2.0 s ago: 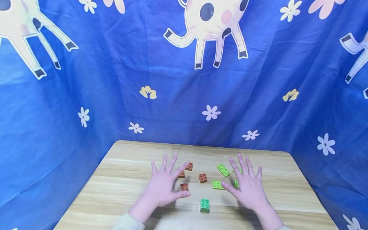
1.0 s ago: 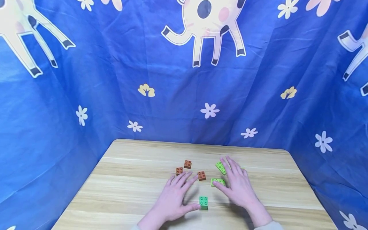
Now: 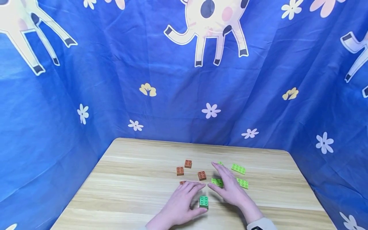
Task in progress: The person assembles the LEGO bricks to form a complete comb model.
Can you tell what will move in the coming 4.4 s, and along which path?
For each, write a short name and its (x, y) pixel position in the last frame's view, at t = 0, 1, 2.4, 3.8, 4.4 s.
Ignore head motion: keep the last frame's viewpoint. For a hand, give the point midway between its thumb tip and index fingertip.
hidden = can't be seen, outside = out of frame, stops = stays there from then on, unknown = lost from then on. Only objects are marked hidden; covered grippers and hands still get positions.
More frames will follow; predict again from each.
brown 2x2 brick: (202, 176) (202, 176) (203, 175) (206, 184) (204, 192)
right hand: (201, 174) (195, 175) (192, 175) (194, 185) (192, 195)

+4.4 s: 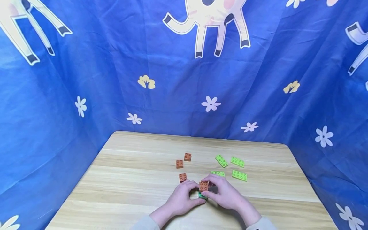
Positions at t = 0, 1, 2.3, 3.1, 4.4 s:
right hand: (191, 189) (191, 194) (191, 194) (191, 193) (205, 178)

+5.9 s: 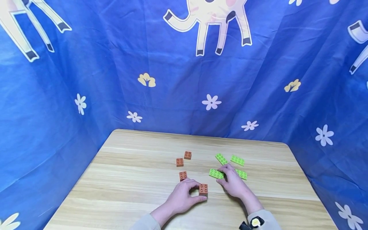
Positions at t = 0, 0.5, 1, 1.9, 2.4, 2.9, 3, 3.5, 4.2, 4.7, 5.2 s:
lime green 2x4 plate: (217, 174) (215, 173) (214, 173) (211, 178) (210, 184) (209, 186) stops
right hand: (208, 175) (207, 174) (205, 173) (201, 179) (200, 184) (198, 188) stops

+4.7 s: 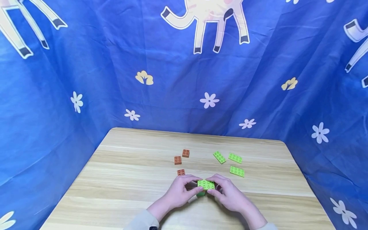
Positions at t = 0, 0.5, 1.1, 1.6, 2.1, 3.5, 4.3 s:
left hand: (194, 186) (194, 187) (194, 187) (194, 186) (187, 179) (174, 175) (181, 175)

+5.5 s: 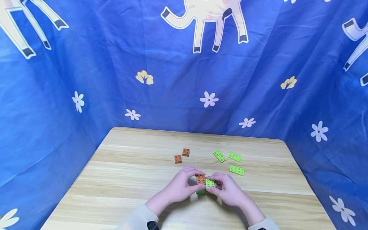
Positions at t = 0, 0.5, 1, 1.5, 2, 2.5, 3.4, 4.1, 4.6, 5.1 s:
right hand: (195, 185) (196, 185) (195, 185) (195, 185) (195, 185) (195, 185) (199, 185) (209, 181) (220, 174) (224, 171)

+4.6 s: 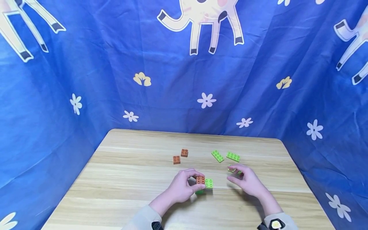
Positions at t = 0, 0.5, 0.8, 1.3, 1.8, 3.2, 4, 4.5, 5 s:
lime green 2x4 plate: (235, 171) (235, 171) (235, 171) (236, 169) (235, 169) (226, 166) (215, 171) (210, 176) hidden
right hand: (218, 174) (223, 171) (225, 170) (225, 169) (226, 169) (216, 167) (205, 172) (199, 178) unknown

